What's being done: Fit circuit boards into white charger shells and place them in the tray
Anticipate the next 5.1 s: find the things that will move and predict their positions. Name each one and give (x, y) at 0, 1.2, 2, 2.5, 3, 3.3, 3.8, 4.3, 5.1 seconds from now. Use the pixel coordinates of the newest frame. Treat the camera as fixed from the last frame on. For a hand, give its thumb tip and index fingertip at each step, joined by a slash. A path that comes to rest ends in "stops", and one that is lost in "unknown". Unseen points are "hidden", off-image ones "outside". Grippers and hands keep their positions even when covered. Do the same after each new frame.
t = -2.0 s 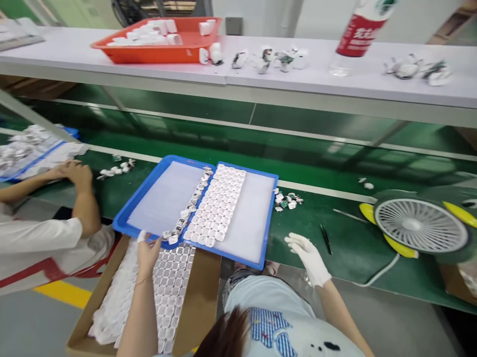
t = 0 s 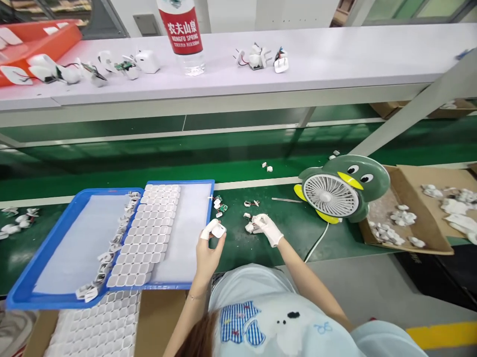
white charger shell: (218, 230) (235, 257) (247, 262) (242, 264) (248, 267) (246, 263) (253, 275) (247, 266) (248, 271)
circuit board with wired plug cap: (253, 227) (279, 244) (270, 265) (255, 267) (257, 261) (258, 263) (255, 260) (257, 267) (256, 272)
left hand: (223, 234)/(215, 221) (241, 263)/(227, 240) (249, 269)/(245, 248) (246, 269)/(241, 254) (249, 274)/(251, 257) (246, 273)/(242, 257) (257, 278)/(253, 271) (247, 268)/(250, 256) (249, 270)/(258, 273)
right hand: (250, 223)/(250, 219) (291, 235)/(274, 223) (272, 264)/(279, 243) (265, 266)/(252, 248) (263, 278)/(248, 245) (258, 283)/(261, 249) (257, 285)/(258, 273) (258, 253)/(265, 222) (264, 293)/(257, 277)

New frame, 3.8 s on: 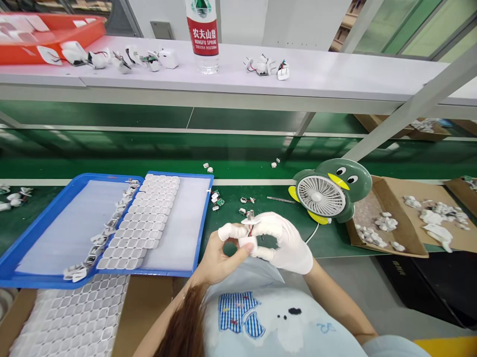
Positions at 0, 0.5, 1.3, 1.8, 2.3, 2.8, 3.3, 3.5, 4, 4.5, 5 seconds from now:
white charger shell: (247, 243) (242, 232) (243, 234) (240, 239) (241, 241) (243, 242) (225, 232) (205, 233) (180, 243) (146, 271) (156, 254)
circuit board with wired plug cap: (249, 229) (251, 236) (250, 235) (246, 236) (246, 239) (248, 238) (226, 218) (204, 221) (176, 233) (144, 259) (152, 240)
left hand: (250, 245)/(247, 240) (242, 237)/(245, 222) (243, 239)/(251, 235) (239, 246)/(241, 226) (239, 247)/(244, 227) (247, 250)/(242, 233) (222, 226)/(223, 224) (199, 226)/(202, 222) (171, 238)/(180, 233) (141, 264)/(146, 261) (153, 248)/(160, 245)
right hand: (249, 250)/(251, 237) (251, 228)/(261, 199) (255, 250)/(251, 232) (252, 235)/(243, 219) (254, 239)/(245, 222) (255, 236)/(248, 222) (254, 225)/(251, 201) (252, 225)/(246, 210) (217, 243)/(211, 234) (234, 245)/(230, 230) (251, 241)/(251, 234)

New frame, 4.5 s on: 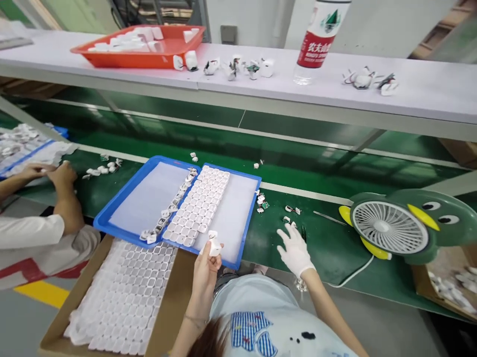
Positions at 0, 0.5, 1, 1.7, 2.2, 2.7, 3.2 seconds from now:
white charger shell: (215, 248) (230, 236) (213, 233) (259, 223) (259, 224) (265, 222) (271, 227)
circuit board with wired plug cap: (213, 237) (227, 223) (210, 224) (245, 209) (243, 210) (245, 210) (251, 215)
black tweezers: (304, 235) (297, 233) (289, 231) (285, 250) (274, 244) (273, 244) (271, 250)
left hand: (213, 241)/(213, 239) (231, 231)/(231, 229) (207, 224)/(213, 224) (254, 214)/(255, 215) (255, 220)/(252, 216) (262, 223)/(257, 213) (273, 233)/(267, 221)
right hand: (281, 246)/(278, 231) (293, 247)/(293, 240) (287, 222)/(285, 220) (275, 248)/(272, 235) (268, 243)/(262, 247) (269, 245)/(265, 250) (264, 244)/(266, 249)

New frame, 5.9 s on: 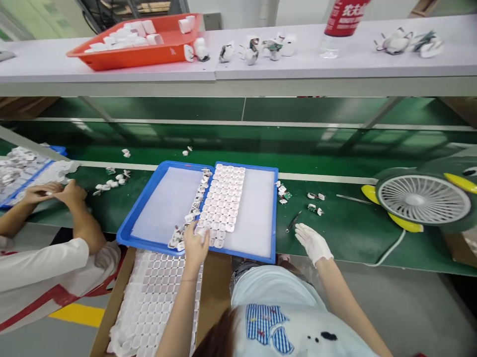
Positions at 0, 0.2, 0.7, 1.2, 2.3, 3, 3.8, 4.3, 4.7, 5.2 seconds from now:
white charger shell: hidden hidden (240, 220) (333, 199) (338, 197) (356, 204) (365, 209) (393, 211) (402, 219) (415, 212)
circuit board with wired plug cap: (315, 209) (315, 209) (319, 198) (335, 202) (382, 200) (411, 195) (406, 201) (440, 196) (451, 198) (464, 210)
left hand: (205, 231)/(203, 229) (234, 232)/(231, 234) (250, 220)/(246, 221) (335, 204)/(328, 183) (342, 205)/(332, 185) (350, 211)/(361, 192) (355, 217)/(382, 206) (384, 214)/(388, 198) (394, 224)/(399, 207) (412, 229)/(427, 213)

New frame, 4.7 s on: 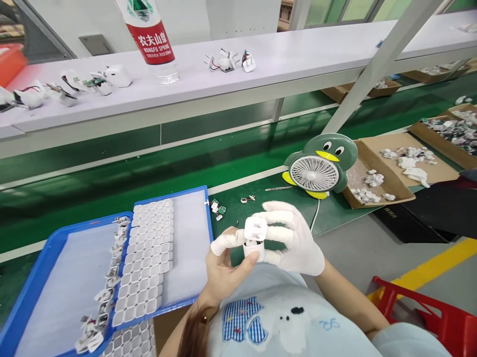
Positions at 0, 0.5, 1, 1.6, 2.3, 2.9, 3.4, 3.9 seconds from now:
white charger shell: (253, 251) (252, 246) (254, 252) (254, 255) (232, 235) (191, 227) (139, 262) (79, 333)
circuit board with wired plug cap: (255, 234) (253, 251) (256, 251) (257, 254) (238, 241) (173, 225) (128, 272) hidden
left hand: (254, 254)/(243, 242) (260, 260)/(257, 245) (259, 260)/(246, 237) (262, 260)/(252, 236) (240, 241)/(232, 221) (179, 218)/(188, 220) (139, 256)/(143, 257) (87, 312)/(85, 316)
right hand: (253, 252)/(256, 234) (259, 250)/(258, 243) (259, 259)/(253, 275) (264, 260)/(258, 280) (257, 251)/(244, 260) (259, 248)/(248, 245) (247, 241)/(242, 234) (237, 229)/(232, 225)

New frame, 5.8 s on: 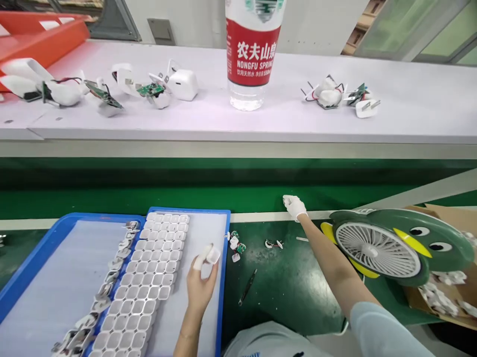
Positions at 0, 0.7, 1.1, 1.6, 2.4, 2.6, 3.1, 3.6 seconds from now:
white charger shell: (212, 255) (267, 347) (275, 342) outside outside outside outside outside
circuit board with wired plug cap: (287, 200) (308, 332) outside outside outside outside outside outside
left hand: (217, 263)/(213, 247) outside/(262, 331) outside/(283, 322) outside outside outside outside outside
right hand: (285, 195)/(281, 193) (318, 334)/(307, 308) outside/(340, 350) outside outside outside outside outside

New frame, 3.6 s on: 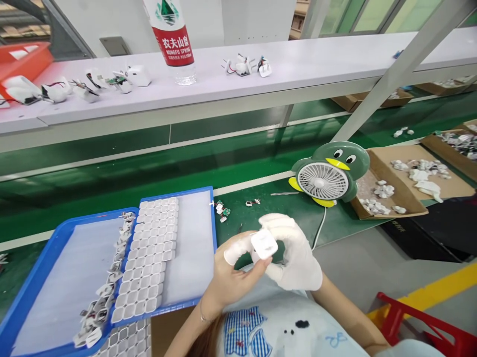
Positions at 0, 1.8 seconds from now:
white charger shell: (259, 252) (250, 266)
circuit board with wired plug cap: (264, 243) (261, 264)
left hand: (263, 257)/(260, 242) (252, 276)/(248, 251)
right hand: (263, 259)/(267, 236) (280, 292)/(260, 274)

